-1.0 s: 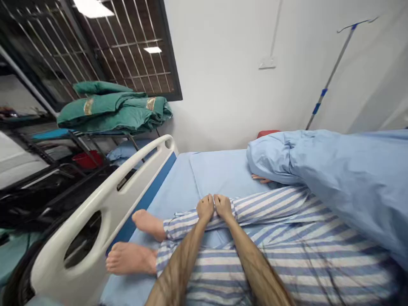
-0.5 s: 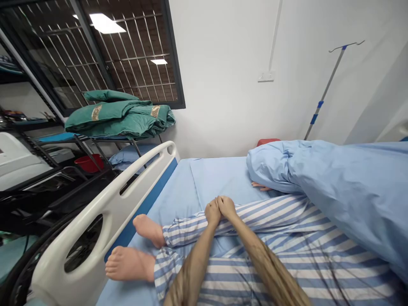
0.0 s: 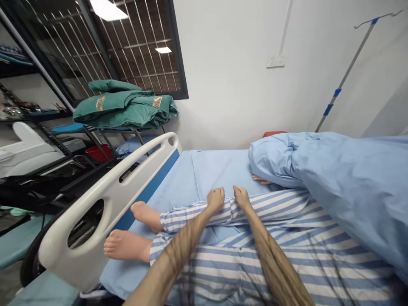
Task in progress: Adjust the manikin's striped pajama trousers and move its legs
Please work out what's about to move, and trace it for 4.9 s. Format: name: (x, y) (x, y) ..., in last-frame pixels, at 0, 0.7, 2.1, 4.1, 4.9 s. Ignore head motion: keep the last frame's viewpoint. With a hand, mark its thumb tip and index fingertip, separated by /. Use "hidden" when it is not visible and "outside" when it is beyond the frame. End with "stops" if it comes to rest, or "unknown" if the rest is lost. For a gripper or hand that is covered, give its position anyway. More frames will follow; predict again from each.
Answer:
right hand: (234, 185)/(236, 196) (238, 188)/(239, 198) (252, 184)/(253, 195) (281, 177)/(268, 183) (278, 178)/(271, 186)

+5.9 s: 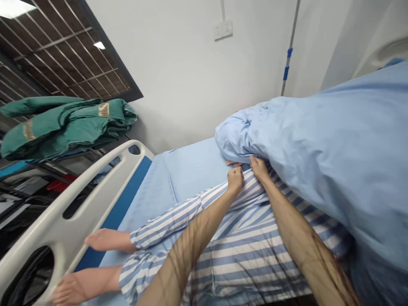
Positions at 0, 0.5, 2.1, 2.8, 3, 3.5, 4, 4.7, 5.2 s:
blue and white striped pajama trousers: (226, 221) (223, 223) (215, 228) stops
right hand: (249, 155)/(251, 166) (246, 157)/(252, 167) (148, 208)/(153, 213) (165, 200)/(168, 210) (164, 203)/(169, 210) (171, 199)/(175, 210) (172, 197)/(175, 207) (183, 193)/(188, 201) (184, 185)/(191, 195)

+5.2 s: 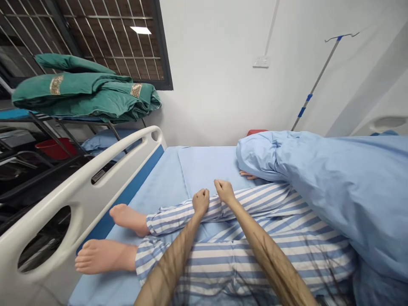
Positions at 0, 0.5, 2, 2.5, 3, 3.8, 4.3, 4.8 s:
left hand: (205, 191)/(208, 199) (218, 182)/(221, 191) (230, 186)/(230, 189) (237, 174)/(242, 180) (248, 185)/(244, 183) (258, 182)/(257, 186) (252, 173)/(258, 180) unknown
right hand: (215, 182)/(218, 192) (225, 184)/(226, 194) (232, 184)/(232, 183) (247, 177)/(248, 186) (246, 179)/(246, 185) (261, 174)/(256, 179) (263, 175)/(257, 179) (267, 172)/(263, 177)

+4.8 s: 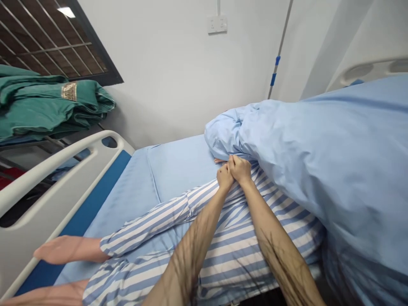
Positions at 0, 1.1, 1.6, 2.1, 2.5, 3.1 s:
blue and white striped pajama trousers: (212, 221) (211, 220) (200, 229) (199, 230) (198, 230) (195, 231)
right hand: (231, 157)/(230, 163) (184, 179)/(184, 185) (126, 214)/(132, 222) (126, 210)/(132, 219) (144, 200)/(147, 214) (144, 195)/(150, 205)

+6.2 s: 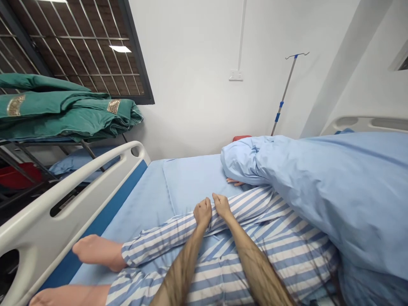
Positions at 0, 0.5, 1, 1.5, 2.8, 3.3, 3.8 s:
blue and white striped pajama trousers: (223, 243) (225, 241) (225, 242) (226, 237) (228, 238) (233, 237) (231, 240)
left hand: (206, 199)/(210, 206) (212, 192)/(219, 199) (212, 194)/(218, 203) (218, 188)/(223, 197) (227, 187)/(232, 195) (234, 180)/(239, 188) (240, 183)/(244, 193)
right hand: (213, 191)/(216, 202) (216, 190)/(217, 200) (218, 190)/(222, 200) (224, 187)/(226, 197) (231, 180)/(233, 189) (238, 180)/(237, 190) (242, 180)/(238, 185)

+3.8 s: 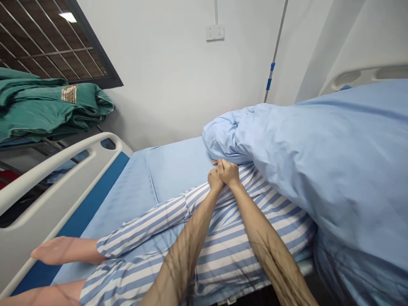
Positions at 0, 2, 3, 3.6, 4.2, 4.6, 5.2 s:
blue and white striped pajama trousers: (209, 223) (207, 219) (187, 228) (197, 228) (192, 230) (200, 226) (200, 224)
right hand: (219, 161)/(217, 166) (209, 174)/(209, 181) (129, 206)/(131, 221) (135, 205)/(140, 215) (147, 194)/(151, 208) (148, 200)/(153, 208) (163, 188)/(165, 200)

